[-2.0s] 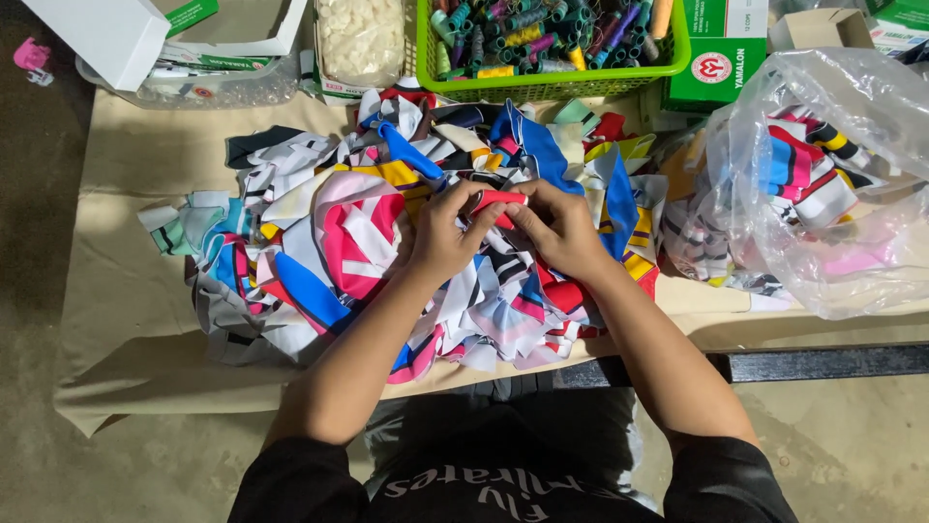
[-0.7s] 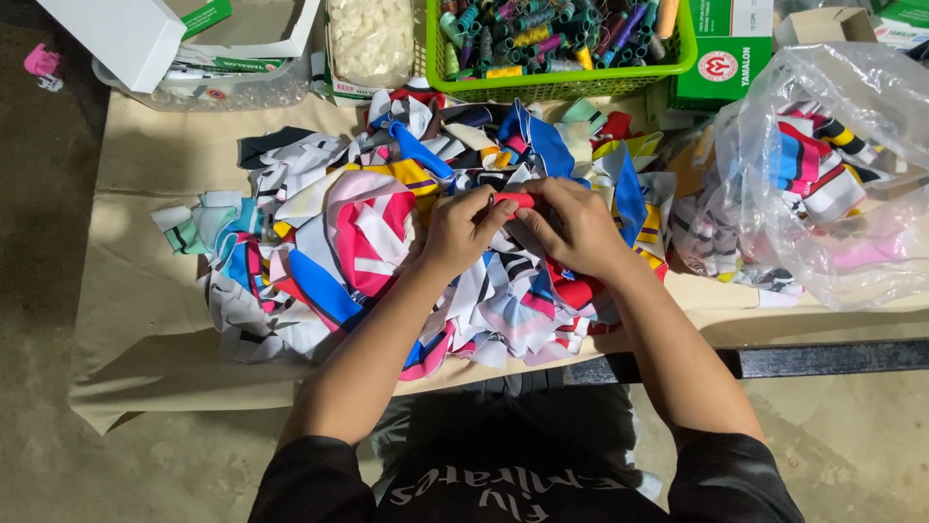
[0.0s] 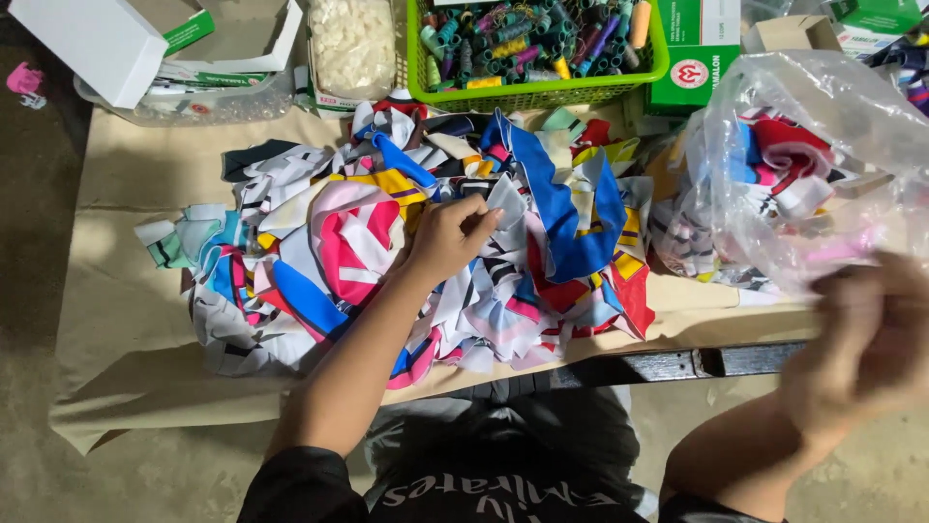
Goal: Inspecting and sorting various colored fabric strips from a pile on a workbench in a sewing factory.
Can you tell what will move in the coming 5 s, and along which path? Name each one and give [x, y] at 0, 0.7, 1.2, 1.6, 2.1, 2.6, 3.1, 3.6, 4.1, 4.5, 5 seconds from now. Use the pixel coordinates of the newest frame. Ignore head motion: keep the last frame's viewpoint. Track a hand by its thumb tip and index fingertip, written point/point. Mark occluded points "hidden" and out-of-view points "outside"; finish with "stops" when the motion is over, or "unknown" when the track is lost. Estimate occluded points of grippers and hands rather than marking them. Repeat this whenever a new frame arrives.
yellow fabric strip with green and white stripes: hidden hidden [557, 163] [492, 156] [467, 183] [427, 180] [338, 196] [392, 202] [390, 220] [403, 221] [484, 222]
left hand: [498, 212]/[479, 228] [514, 207]/[503, 208] [555, 165]/[554, 158] [421, 149]/[431, 150] [408, 177]/[421, 175] [403, 192]/[394, 186] [440, 225]/[435, 191] [441, 212]/[443, 198] [319, 167]/[309, 144] [275, 190]/[271, 163] [452, 224]/[465, 211]
right hand: [838, 271]/[814, 277] [586, 218]/[586, 210] [619, 253]/[607, 238] [599, 259]/[578, 237] [538, 219]/[523, 194] [439, 194]/[446, 206] [344, 203]/[329, 199] [399, 172]/[394, 143] [501, 262]/[490, 266] [562, 233]/[550, 236] [528, 222]/[514, 204]

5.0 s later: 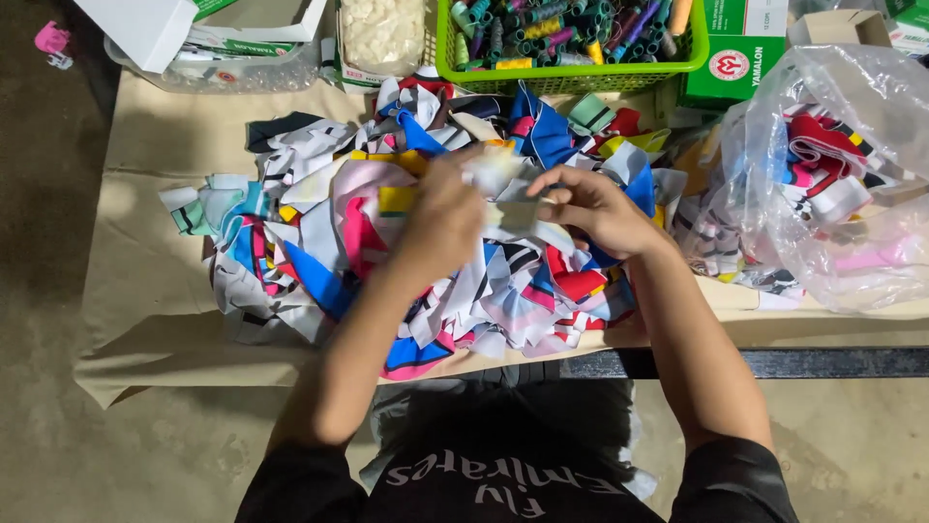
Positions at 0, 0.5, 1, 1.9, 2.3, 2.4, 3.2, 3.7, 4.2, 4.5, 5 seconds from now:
yellow fabric strip with green and white stripes: [501, 208] [512, 221] [490, 220] [502, 202] [518, 187] [528, 177] [543, 157] [507, 143] [514, 158] [506, 164] [534, 188]
left hand: [469, 208]/[482, 196] [526, 229]/[539, 192] [498, 219]/[500, 216] [519, 200]/[509, 194] [502, 203]/[495, 200] [481, 198]/[476, 202] [459, 174]/[450, 169] [414, 132]/[410, 126] [488, 170]/[482, 162] [517, 194]/[506, 171] [543, 205]/[554, 204]
right hand: [545, 211]/[533, 191] [545, 228]/[548, 222] [527, 229]/[519, 194] [531, 189]/[522, 201] [577, 149]/[567, 163] [623, 128]/[604, 141] [652, 130]/[631, 131] [615, 128]/[604, 144] [545, 167]/[544, 168] [523, 192]/[506, 184] [531, 195]/[536, 199]

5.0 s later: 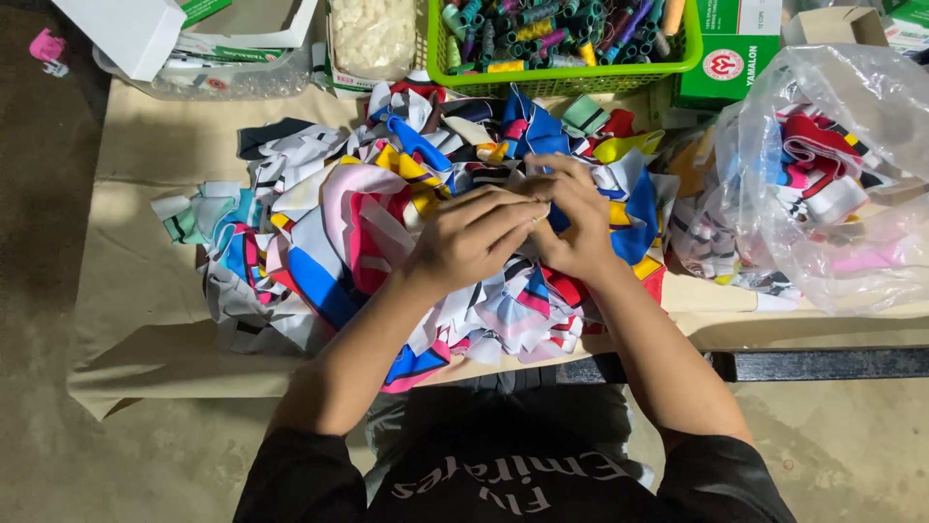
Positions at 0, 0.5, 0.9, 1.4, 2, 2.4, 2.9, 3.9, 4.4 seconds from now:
yellow fabric strip with green and white stripes: [523, 193] [500, 191] [503, 183] [526, 190] [494, 202] [495, 214] [497, 206] [508, 209] [499, 205]
left hand: [532, 211]/[543, 210] [465, 181]/[472, 171] [466, 176]/[471, 165] [495, 201]/[497, 183] [489, 198]/[490, 191] [508, 214]/[510, 200] [508, 214]/[503, 200] [504, 225]/[504, 199] [493, 203]/[490, 188]
right hand: [521, 200]/[526, 204] [533, 210]/[530, 197] [541, 201]/[539, 191] [573, 171]/[563, 165] [505, 211]/[496, 198] [517, 213]/[501, 195] [521, 208]/[512, 190] [524, 206]/[514, 193] [512, 209]/[502, 199]

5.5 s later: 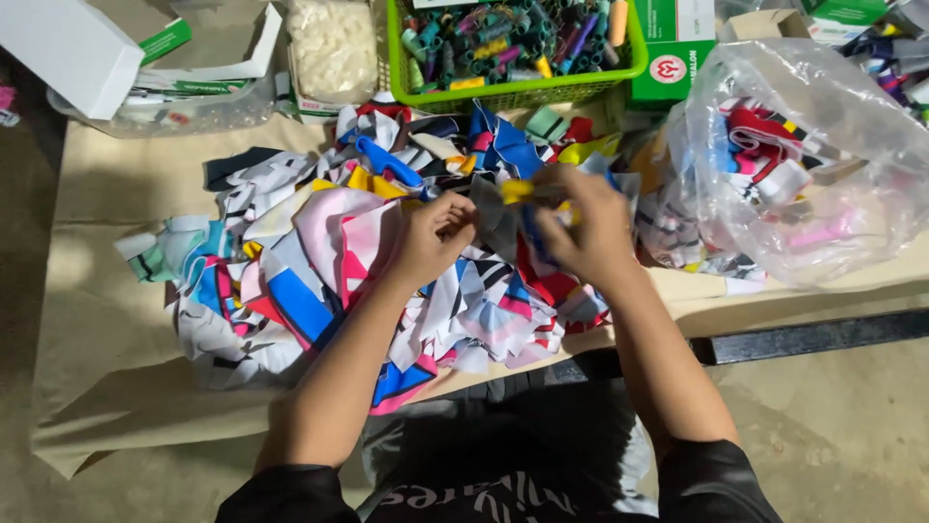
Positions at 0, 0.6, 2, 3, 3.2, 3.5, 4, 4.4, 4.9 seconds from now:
yellow fabric strip with green and white stripes: [518, 192] [776, 167] stops
red fabric strip with black and white stripes: [379, 112] [379, 112] [386, 119] [486, 198] [506, 204] [523, 193] [502, 196] [508, 202] [493, 213]
left hand: [478, 224]/[474, 210] [463, 210]/[461, 207] [383, 130]/[373, 110] [475, 178]/[471, 178] [478, 205]/[463, 199] [470, 203]/[460, 220] [449, 183]/[447, 184] [500, 228]/[483, 215] [477, 212]/[469, 214]
right hand: [539, 206]/[540, 190] [693, 256]/[682, 245] [509, 196]/[508, 191] [511, 216]/[511, 216] [549, 194]/[534, 201] [600, 176]/[569, 168] [564, 182]/[558, 196] [511, 225]/[517, 223] [505, 220]/[505, 237]

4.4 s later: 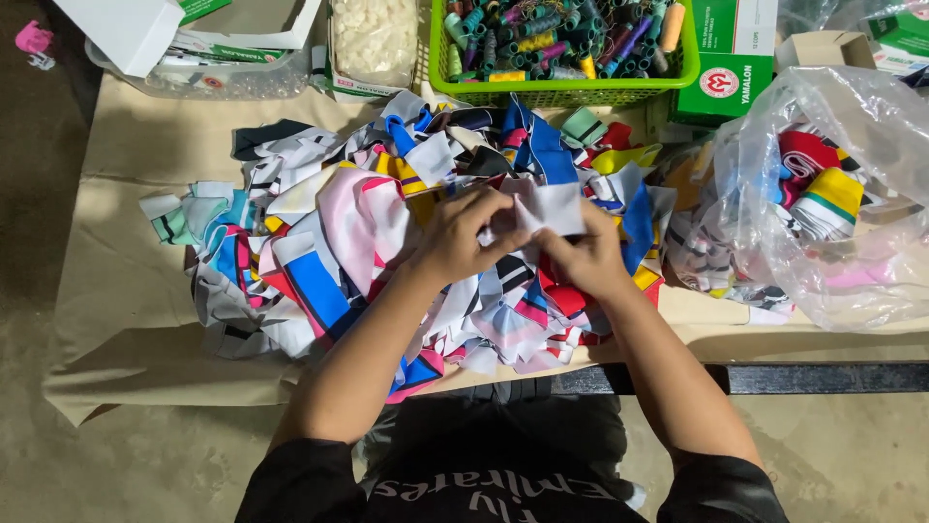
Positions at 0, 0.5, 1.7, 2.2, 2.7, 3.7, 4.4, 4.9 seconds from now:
red fabric strip with black and white stripes: [540, 206] [523, 216] [472, 234] [410, 191] [479, 206] [452, 214] [557, 200] [518, 178]
left hand: [529, 233]/[512, 217] [506, 212]/[498, 213] [281, 156]/[290, 158] [139, 212]/[132, 206] [460, 169]/[448, 152] [519, 212]/[536, 186] [524, 219]/[516, 212] [434, 171]/[441, 171]
right hand: [538, 229]/[545, 228] [534, 225]/[531, 241] [663, 160]/[664, 159] [651, 162]/[642, 168] [589, 179]/[584, 182] [537, 212]/[536, 201] [646, 169]/[638, 186] [639, 156]/[629, 162]

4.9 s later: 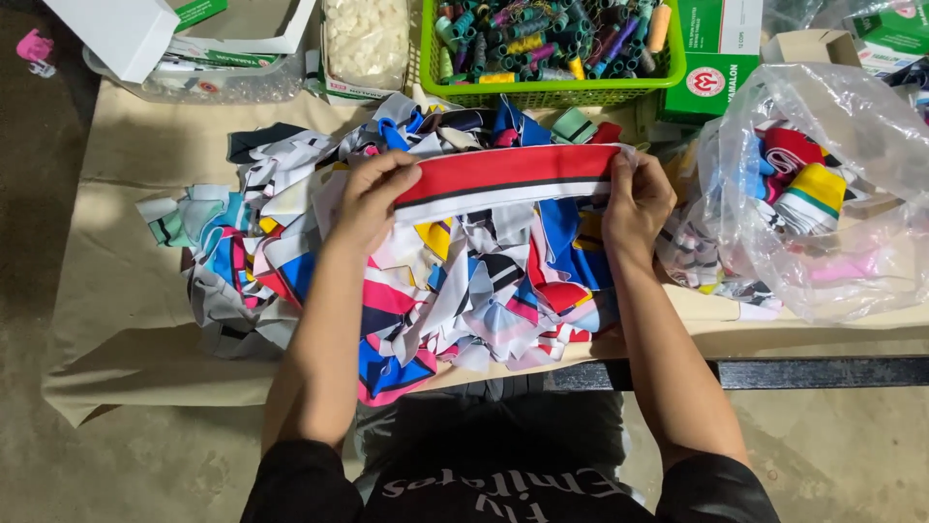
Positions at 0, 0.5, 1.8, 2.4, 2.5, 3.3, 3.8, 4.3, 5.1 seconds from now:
red fabric strip with black and white stripes: [505, 177] [529, 171] [516, 164] [459, 164] [462, 166] [485, 189] [520, 236] [517, 231] [520, 212]
left hand: [423, 171]/[429, 172] [436, 173]/[439, 177] [417, 168]/[411, 144] [347, 139]/[344, 133] [347, 139]/[344, 133] [516, 233]/[499, 212] [523, 249]/[537, 260] [484, 214]/[504, 216] [494, 211]/[506, 205]
right hand: [624, 154]/[615, 160] [638, 150]/[628, 164] [643, 147]/[630, 159] [574, 177]/[578, 179] [578, 174]/[578, 176] [518, 229]/[506, 213] [514, 234]/[518, 236] [526, 240]/[530, 233] [546, 226]/[536, 207]

